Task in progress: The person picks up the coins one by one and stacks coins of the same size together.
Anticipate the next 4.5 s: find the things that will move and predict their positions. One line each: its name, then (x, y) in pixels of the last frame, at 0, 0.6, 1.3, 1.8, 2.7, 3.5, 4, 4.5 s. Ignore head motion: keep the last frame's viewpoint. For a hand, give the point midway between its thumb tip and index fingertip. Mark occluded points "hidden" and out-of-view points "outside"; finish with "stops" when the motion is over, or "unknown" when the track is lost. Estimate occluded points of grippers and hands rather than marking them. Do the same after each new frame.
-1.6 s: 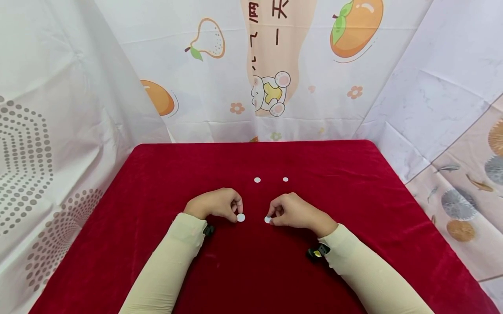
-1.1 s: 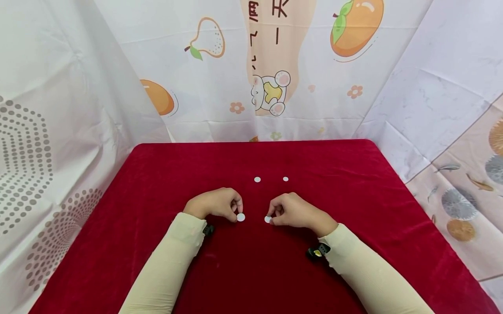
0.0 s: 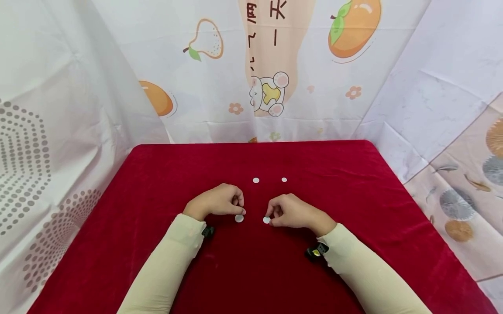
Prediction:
left hand: (239, 214) (246, 195) (247, 176) (246, 177) (251, 181) stops

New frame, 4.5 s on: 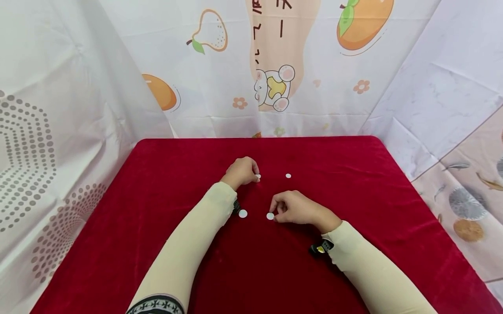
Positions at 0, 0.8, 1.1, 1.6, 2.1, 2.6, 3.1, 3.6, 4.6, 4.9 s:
medium silver coin: (258, 176) (258, 178) (258, 177) (257, 177) (258, 183) (257, 189) (263, 196) (267, 203) (269, 212) (269, 214)
left hand: (256, 179) (255, 182) (256, 181) (255, 181) (255, 187) (256, 193) (261, 201) (265, 209) (266, 218) (266, 219)

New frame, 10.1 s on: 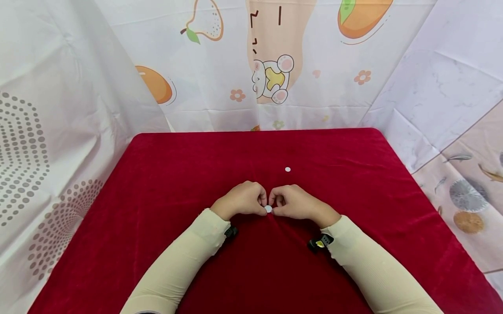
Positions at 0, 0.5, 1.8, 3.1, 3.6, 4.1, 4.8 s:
right hand: (271, 210) (271, 210) (271, 210) (277, 205) (286, 197) (295, 206) (300, 212)

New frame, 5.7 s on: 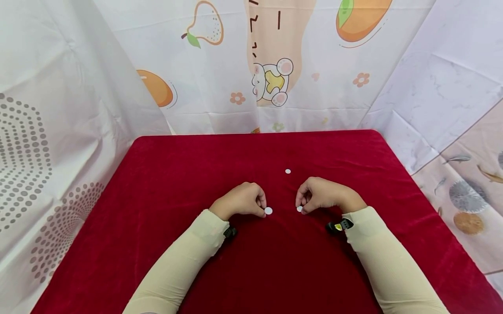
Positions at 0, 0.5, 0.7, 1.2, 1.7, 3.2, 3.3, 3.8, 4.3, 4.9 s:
right hand: (300, 212) (299, 212) (298, 212) (297, 212) (293, 214) stops

